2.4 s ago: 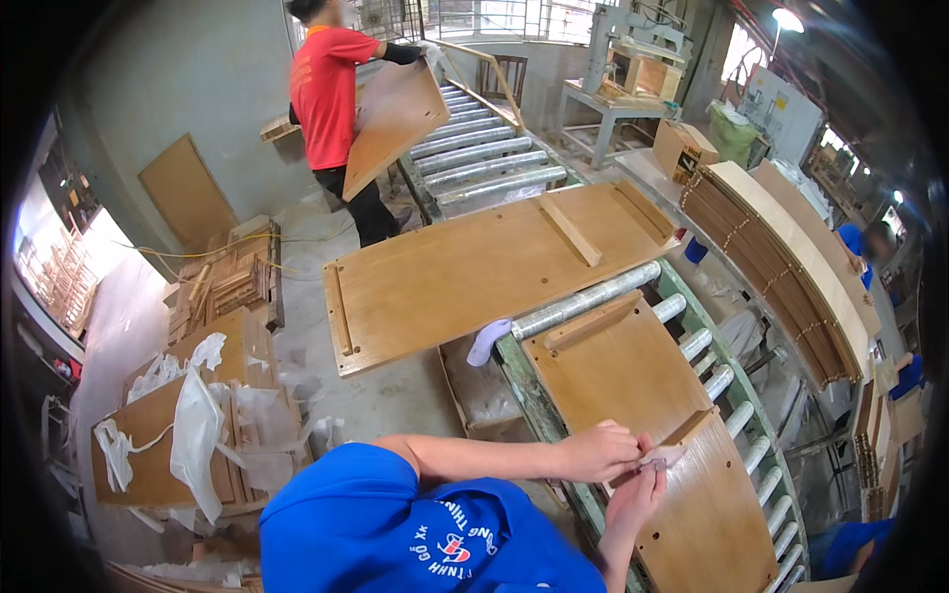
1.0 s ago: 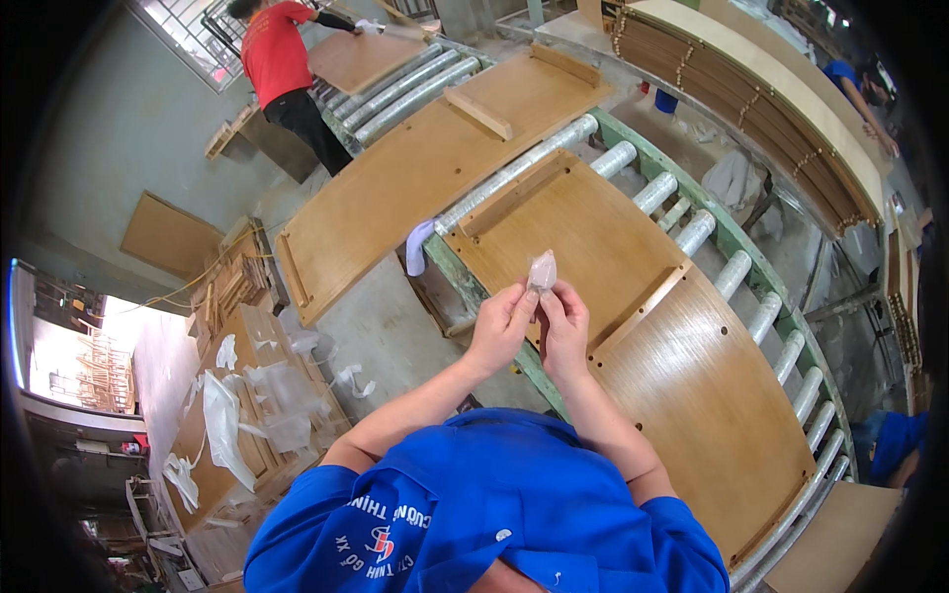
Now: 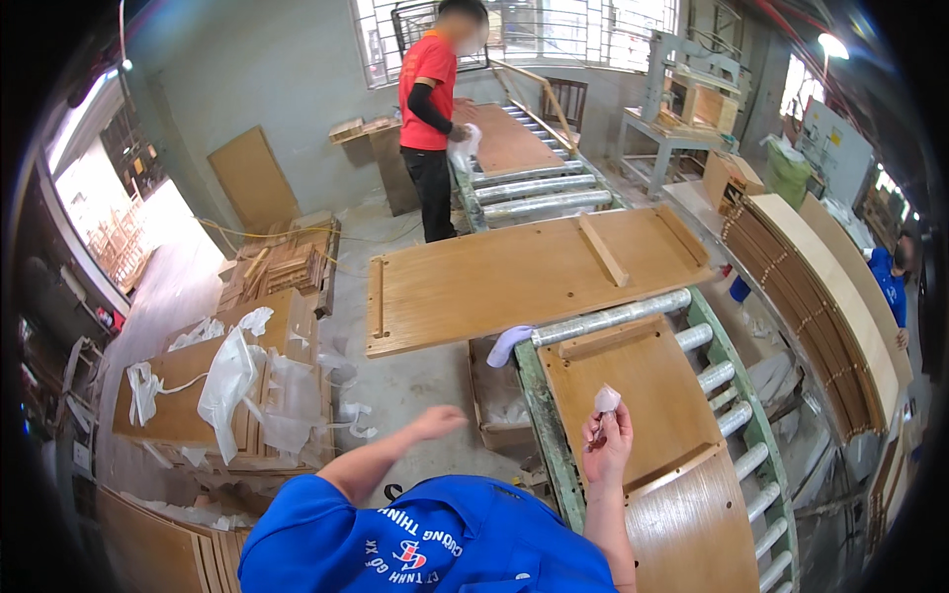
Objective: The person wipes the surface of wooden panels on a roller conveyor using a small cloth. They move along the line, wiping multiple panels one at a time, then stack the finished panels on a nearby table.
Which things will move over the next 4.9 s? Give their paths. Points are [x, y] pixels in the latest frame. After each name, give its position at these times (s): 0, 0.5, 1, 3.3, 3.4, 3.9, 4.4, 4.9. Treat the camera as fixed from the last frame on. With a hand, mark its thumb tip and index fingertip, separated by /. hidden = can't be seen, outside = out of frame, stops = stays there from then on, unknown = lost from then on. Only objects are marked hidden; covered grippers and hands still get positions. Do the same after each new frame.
small pale pink wiping cloth: [607, 400] [537, 363] [496, 366] [454, 352] [464, 353] [533, 367] [554, 404] [595, 447]
left hand: [468, 421]/[464, 420] [270, 473]/[275, 478] [353, 508]/[352, 510] unknown
right hand: [608, 414]/[611, 402] [546, 366]/[535, 349] [503, 373]/[494, 366] [464, 359]/[453, 348] [475, 362]/[467, 348] [534, 376]/[530, 357] [554, 408]/[554, 388] [590, 458]/[586, 438]

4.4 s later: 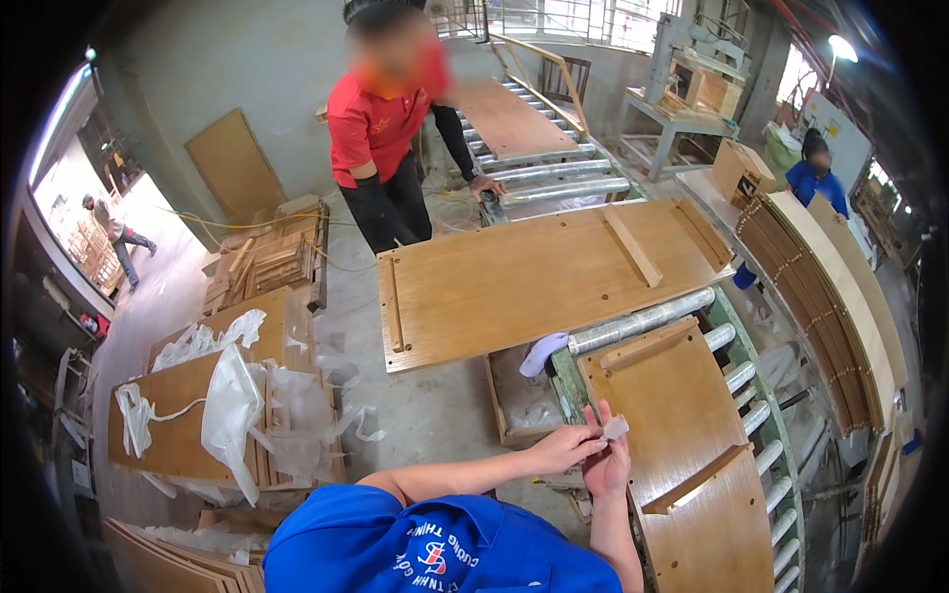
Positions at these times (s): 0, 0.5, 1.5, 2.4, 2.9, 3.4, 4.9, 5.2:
small pale pink wiping cloth: [614, 428] [661, 474] [724, 515] outside outside outside outside outside
left hand: [602, 444]/[605, 441] [647, 490]/[650, 479] [716, 533]/[715, 523] [687, 575]/[682, 569] outside stops
right hand: [613, 432]/[611, 410] [658, 486]/[653, 466] [719, 522]/[721, 501] outside outside outside outside outside

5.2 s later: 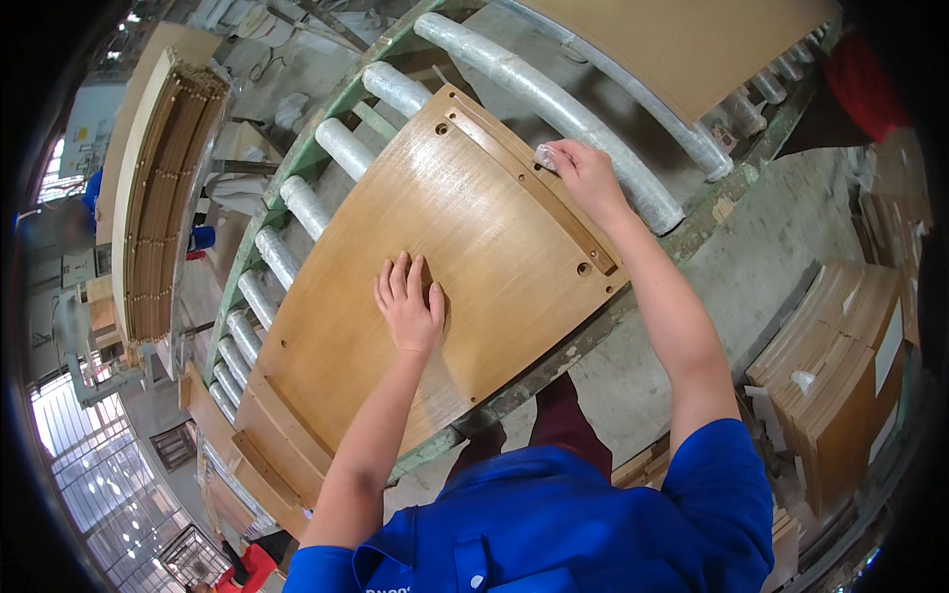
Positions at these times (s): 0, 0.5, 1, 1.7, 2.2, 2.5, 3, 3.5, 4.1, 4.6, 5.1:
small pale pink wiping cloth: [544, 156] [557, 169] [621, 240] [651, 262] [494, 114] [468, 109] [538, 171] [611, 248] [564, 293] [382, 386] [323, 396]
right hand: [555, 151]/[549, 148] [567, 164]/[565, 166] [632, 237]/[626, 231] [662, 263]/[656, 248] [505, 111]/[497, 107] [476, 104]/[475, 109] [548, 168]/[543, 170] [624, 247]/[616, 242] [573, 291]/[557, 273] [386, 394]/[379, 377] [326, 404]/[318, 388]

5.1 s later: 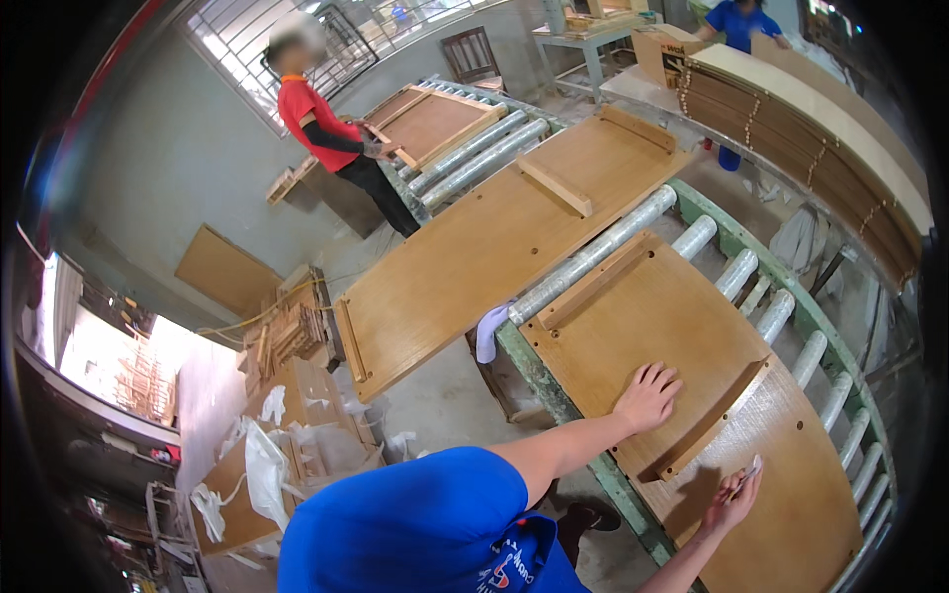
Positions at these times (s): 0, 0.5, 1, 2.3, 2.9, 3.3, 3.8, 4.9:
small pale pink wiping cloth: [753, 467] [769, 411] [761, 378] [712, 472] [738, 437] [745, 422] [754, 425] [751, 403]
right hand: [750, 475]/[757, 458] [769, 418]/[775, 408] [760, 383]/[763, 379] [722, 472]/[727, 462] [741, 442]/[745, 431] [749, 428]/[754, 416] [752, 426]/[760, 416] [749, 407]/[753, 402]

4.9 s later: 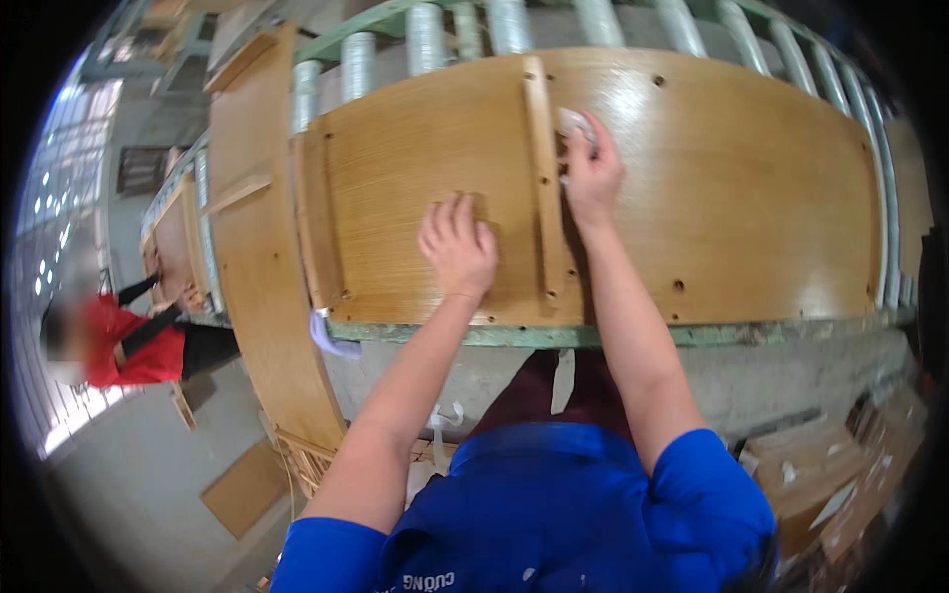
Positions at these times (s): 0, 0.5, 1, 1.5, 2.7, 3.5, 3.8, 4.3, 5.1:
small pale pink wiping cloth: [575, 125] [551, 113] [559, 214] [571, 294] [611, 118] [574, 102] [572, 90] [565, 76] [568, 110]
right hand: [575, 132]/[578, 119] [557, 123]/[559, 107] [566, 228]/[567, 213] [582, 301]/[581, 284] [618, 123]/[611, 103] [582, 115]/[582, 89] [574, 94]/[574, 76] [567, 78]/[566, 67] [572, 111]/[567, 102]

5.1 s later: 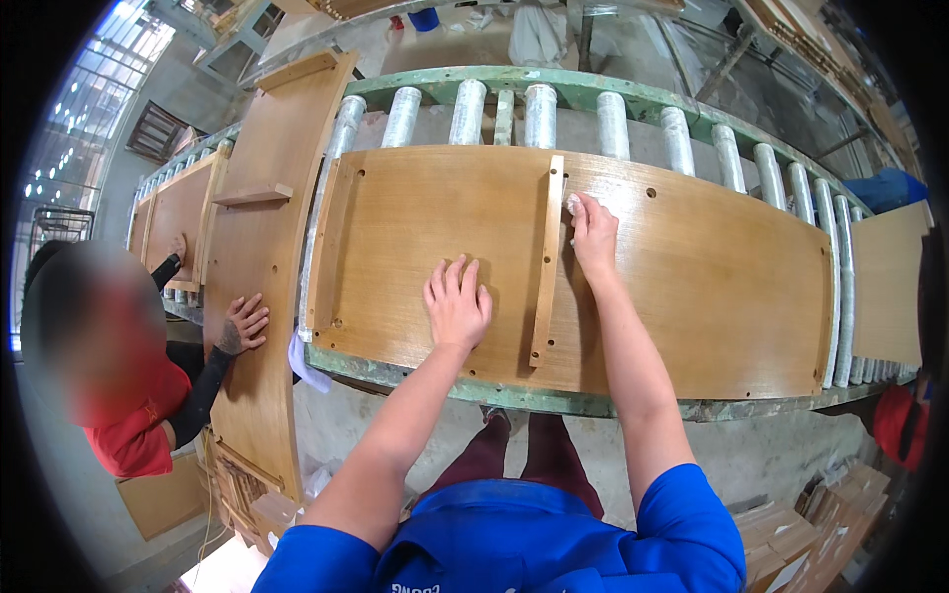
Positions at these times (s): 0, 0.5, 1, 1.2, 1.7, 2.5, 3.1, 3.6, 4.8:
small pale pink wiping cloth: [574, 205] [568, 278] [562, 344] [561, 344] [560, 372] [440, 413] [311, 436] [357, 380] [283, 375]
left hand: [482, 289]/[473, 264] [480, 286]/[473, 261] [480, 285]/[473, 259] [483, 286]/[475, 260] [489, 283]/[480, 258] [452, 458]/[461, 449] [322, 462]/[324, 457] [352, 411]/[370, 415] [271, 380]/[296, 386]
right hand: [577, 206]/[574, 197] [573, 283]/[571, 270] [567, 348]/[567, 336] [571, 348]/[570, 336] [574, 371]/[571, 360] [446, 424]/[439, 391] [315, 453]/[305, 445] [352, 399]/[336, 393] [277, 386]/[270, 369]

